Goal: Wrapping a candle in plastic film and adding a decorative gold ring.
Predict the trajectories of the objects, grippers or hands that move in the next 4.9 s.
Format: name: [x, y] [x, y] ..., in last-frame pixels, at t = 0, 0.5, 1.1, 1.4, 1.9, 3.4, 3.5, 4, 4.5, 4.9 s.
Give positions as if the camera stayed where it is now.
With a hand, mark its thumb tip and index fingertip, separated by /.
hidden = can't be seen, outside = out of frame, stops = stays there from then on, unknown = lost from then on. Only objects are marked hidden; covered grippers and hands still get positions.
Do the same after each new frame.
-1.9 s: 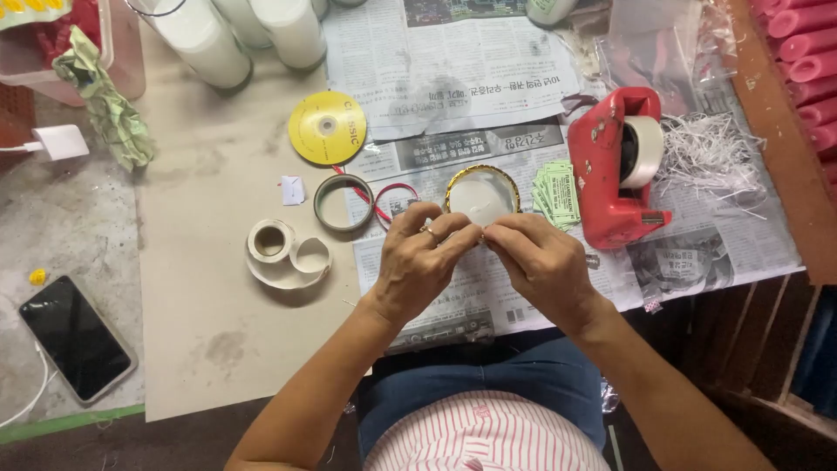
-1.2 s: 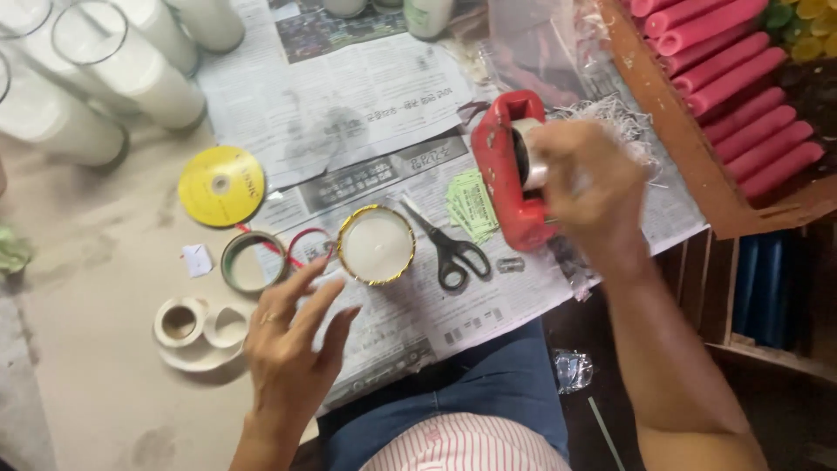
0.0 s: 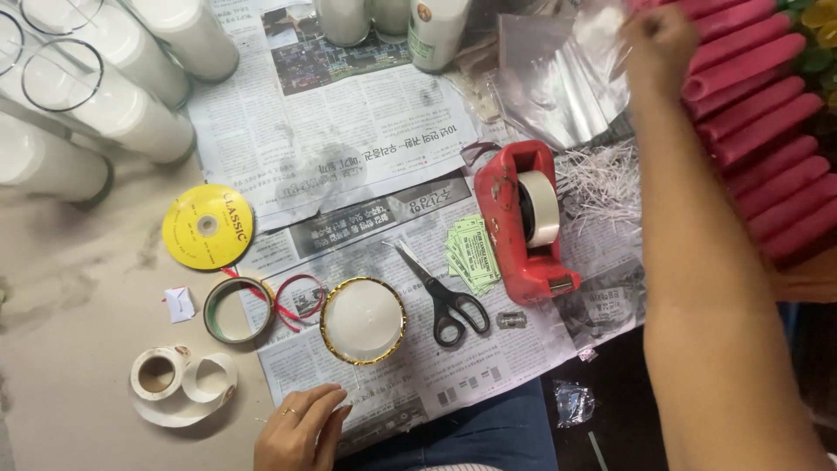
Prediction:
clear plastic wrapping bag: [565, 76] [588, 138] [696, 421] [668, 418] [591, 381] [476, 468] [468, 455] [406, 449] [402, 437] [253, 433]
left hand: [345, 405]/[343, 392] [355, 424]/[353, 411] [509, 420]/[493, 298] [480, 452]/[498, 443] [458, 397]/[466, 389] outside outside [417, 386]/[379, 404] outside/[373, 469] [166, 465]/[184, 437]

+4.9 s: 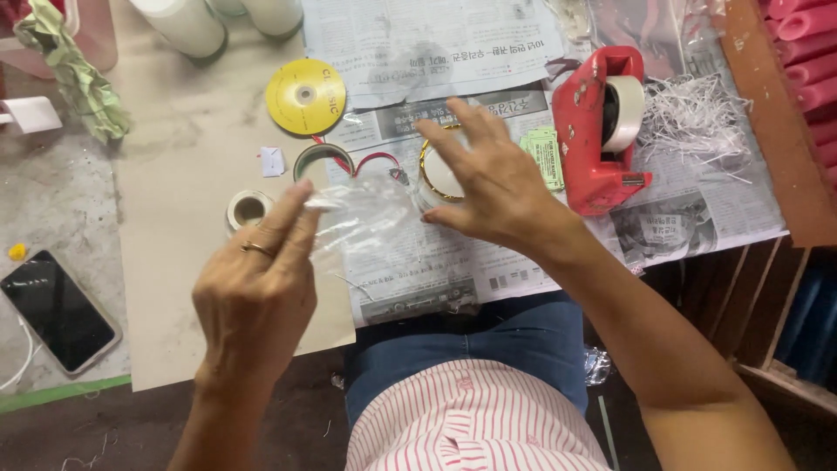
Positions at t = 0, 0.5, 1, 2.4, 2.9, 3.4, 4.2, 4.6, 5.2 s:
white glass candle with gold rim: [445, 170] [529, 177] [483, 231] [433, 192] [438, 184] [449, 195] [449, 195] [449, 195] [399, 193]
clear plastic wrapping bag: [366, 220] [426, 226] [419, 202] [431, 213] [438, 193] [438, 165] [449, 130] [474, 162] [396, 175]
left hand: [296, 226]/[316, 204] [394, 252]/[405, 212] [443, 252]/[440, 204] [391, 189]/[383, 167] [392, 179]/[379, 145] [354, 162]/[341, 128] [452, 209]/[442, 205] [496, 177]/[447, 191] [357, 80]/[401, 101]
right hand: [430, 219]/[423, 126] [544, 190]/[593, 133] [494, 259]/[542, 207] [484, 181]/[479, 173] [496, 151]/[488, 153] [572, 107]/[555, 115] [477, 33]/[481, 69] [532, 197]/[522, 199] [356, 342]/[341, 298]

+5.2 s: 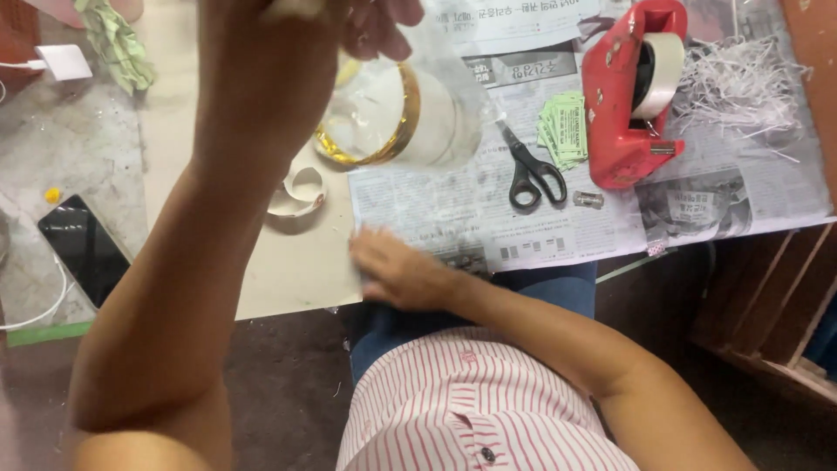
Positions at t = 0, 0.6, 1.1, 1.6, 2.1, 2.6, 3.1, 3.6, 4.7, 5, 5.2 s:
white glass candle with gold rim: [399, 118] [407, 179] [447, 180] [469, 184] [468, 183] [468, 183] [468, 191] [468, 186] [469, 195] stops
clear plastic wrapping bag: [399, 105] [401, 170] [434, 179] [450, 186] [447, 185] [449, 185] [446, 193] [451, 186] [448, 194] stops
left hand: outside/[406, 21] [353, 60]/[379, 108] [311, 144]/[335, 173] [362, 199]/[363, 188] [346, 183]/[349, 178] [342, 173]/[322, 173] [359, 170]/[335, 137] [432, 203]/[433, 161] [428, 194]/[422, 202] [426, 193]/[420, 202] [422, 190]/[413, 197]
right hand: [364, 297]/[352, 254] [500, 186]/[491, 163] [553, 172]/[551, 179] [575, 175]/[574, 180] [572, 181]/[568, 172] [571, 177]/[570, 172] [577, 175]/[571, 164] [511, 202]/[513, 148] [510, 204]/[517, 169] [524, 187]/[521, 184] [523, 187]/[527, 184]

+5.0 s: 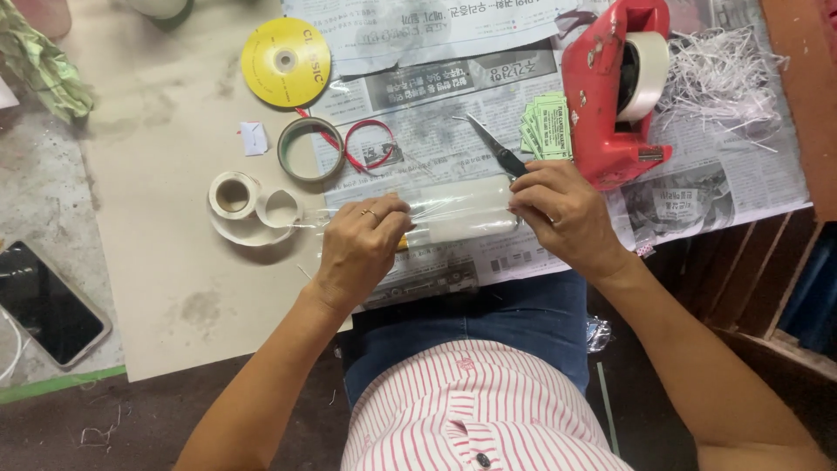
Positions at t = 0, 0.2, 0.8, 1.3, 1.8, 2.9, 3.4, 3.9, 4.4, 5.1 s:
white glass candle with gold rim: [454, 213] [452, 214] [452, 213] [454, 216] [447, 200] [445, 196] stops
clear plastic wrapping bag: [432, 216] [432, 216] [432, 216] [438, 218] [429, 205] [430, 199] stops
left hand: [410, 217]/[404, 227] [406, 214]/[396, 223] [404, 199]/[389, 214] [423, 239]/[427, 205] [403, 231]/[417, 185] [404, 234]/[413, 182] stops
right hand: [511, 204]/[508, 202] [510, 203]/[514, 201] [511, 197]/[520, 200] [513, 202]/[520, 205] [508, 184]/[512, 187] [665, 143]/[662, 142] [642, 177]/[641, 178] [539, 200]/[534, 189] [486, 176]/[491, 162] [670, 123]/[678, 117]

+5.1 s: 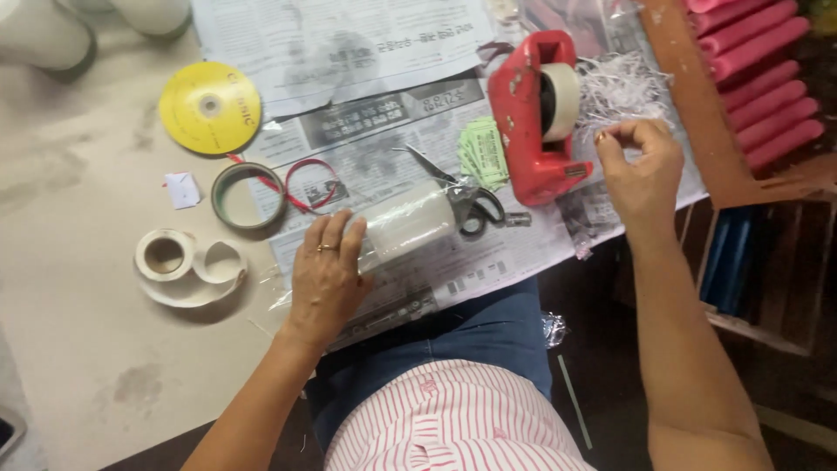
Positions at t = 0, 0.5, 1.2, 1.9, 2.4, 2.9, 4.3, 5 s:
white glass candle with gold rim: [398, 225] [398, 229] [396, 229] [389, 238] [387, 241] [410, 237] [421, 228] [412, 229]
clear plastic wrapping bag: [382, 232] [382, 235] [379, 236] [371, 249] [373, 247] [397, 244] [421, 231] [412, 229]
left hand: [357, 271]/[360, 220] [360, 270]/[361, 224] [368, 273]/[360, 224] [370, 273]/[332, 221] [372, 286]/[338, 220] [442, 216]/[410, 198] [427, 210]/[425, 191] [435, 240]/[429, 210]
right hand: [588, 143]/[594, 137] [584, 158]/[583, 160] [536, 224]/[535, 218] [355, 247]/[351, 231] [354, 200]/[349, 187] [406, 254]/[404, 254] [428, 253]/[422, 238] [428, 230]/[426, 233]

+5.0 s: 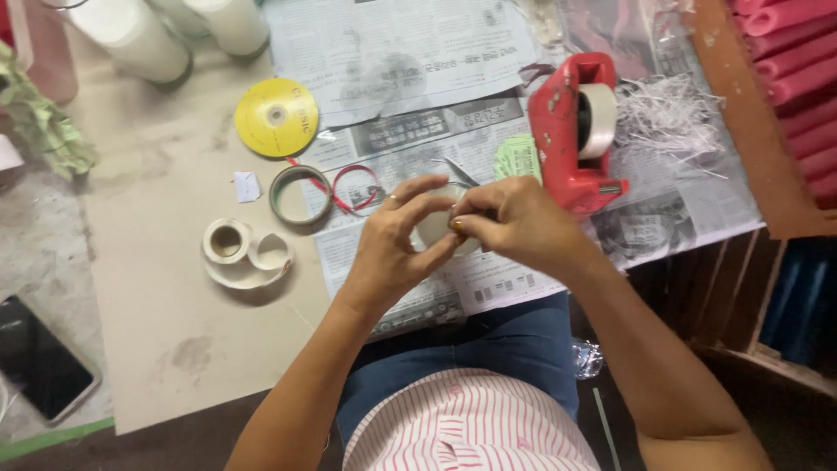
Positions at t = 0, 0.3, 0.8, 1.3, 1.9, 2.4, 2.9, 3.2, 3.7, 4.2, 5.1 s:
left hand: [462, 236]/[458, 208] [457, 227]/[452, 216] [459, 226]/[451, 216] [463, 223]/[449, 220] [458, 219]/[450, 218] [445, 231]/[448, 226] [442, 233]/[444, 226] [442, 232]/[447, 225] [442, 228]/[446, 222] [455, 254]/[425, 195] [416, 260]/[450, 261]
right hand: [457, 228]/[455, 231] [599, 170]/[597, 168] [630, 173]/[629, 172] [589, 223]/[593, 228] [476, 240]/[477, 225] [459, 222]/[469, 193] [561, 140]/[561, 135] [612, 172]/[608, 172] [609, 204]/[609, 206] [504, 243]/[500, 223] [449, 182]/[424, 181]

